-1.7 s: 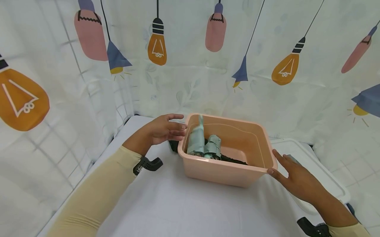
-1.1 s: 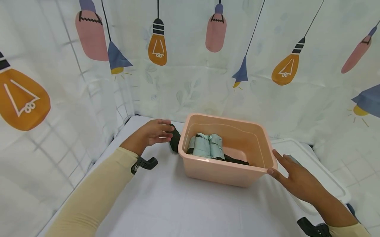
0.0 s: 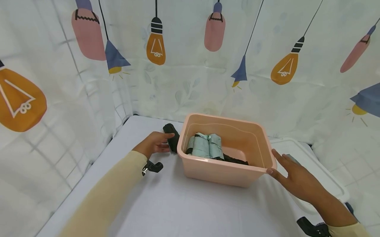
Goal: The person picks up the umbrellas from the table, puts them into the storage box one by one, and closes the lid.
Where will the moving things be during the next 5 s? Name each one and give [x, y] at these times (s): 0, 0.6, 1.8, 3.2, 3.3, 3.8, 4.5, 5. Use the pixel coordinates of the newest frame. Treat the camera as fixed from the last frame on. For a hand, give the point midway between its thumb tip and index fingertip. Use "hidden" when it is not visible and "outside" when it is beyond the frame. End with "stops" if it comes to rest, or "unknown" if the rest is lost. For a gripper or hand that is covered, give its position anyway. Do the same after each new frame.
black folded umbrella: [172, 138] [171, 138] [172, 138] [168, 134] [167, 132] [171, 126] [187, 125] [204, 132]
left hand: [162, 136] [167, 138] [165, 141] [157, 131] [156, 129] [160, 122] [177, 119] [193, 125]

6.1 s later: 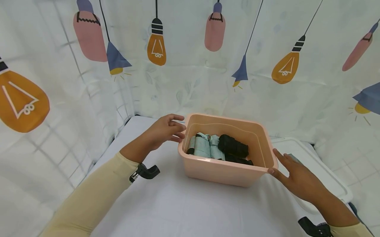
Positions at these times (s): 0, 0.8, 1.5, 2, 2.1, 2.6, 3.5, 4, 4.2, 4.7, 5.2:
left hand: [178, 123] [169, 137] [175, 162] stops
right hand: [268, 161] [269, 160] [269, 160] [286, 160] [290, 161] [293, 164] [299, 166] [298, 166] unknown

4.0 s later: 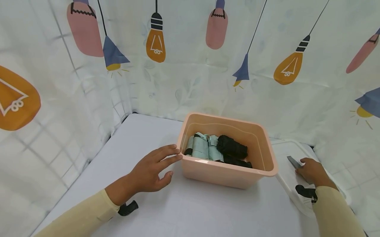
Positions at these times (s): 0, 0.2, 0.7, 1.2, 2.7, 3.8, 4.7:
white box lid with gray handle: [305, 173] [305, 174] [306, 179] hidden [307, 181] [313, 172] [326, 162]

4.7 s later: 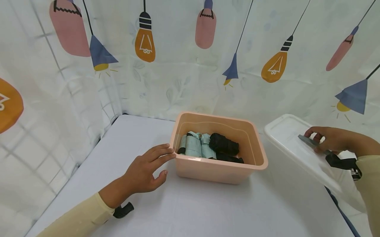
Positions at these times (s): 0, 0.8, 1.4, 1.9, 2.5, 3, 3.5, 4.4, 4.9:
white box lid with gray handle: [311, 154] [296, 144] [280, 139] [267, 137] [255, 133] [244, 133] [231, 132] [219, 135] [216, 136]
right hand: [308, 146] [289, 135] [271, 132] [256, 131] [246, 127] [236, 127] [224, 127] [211, 130] [208, 132]

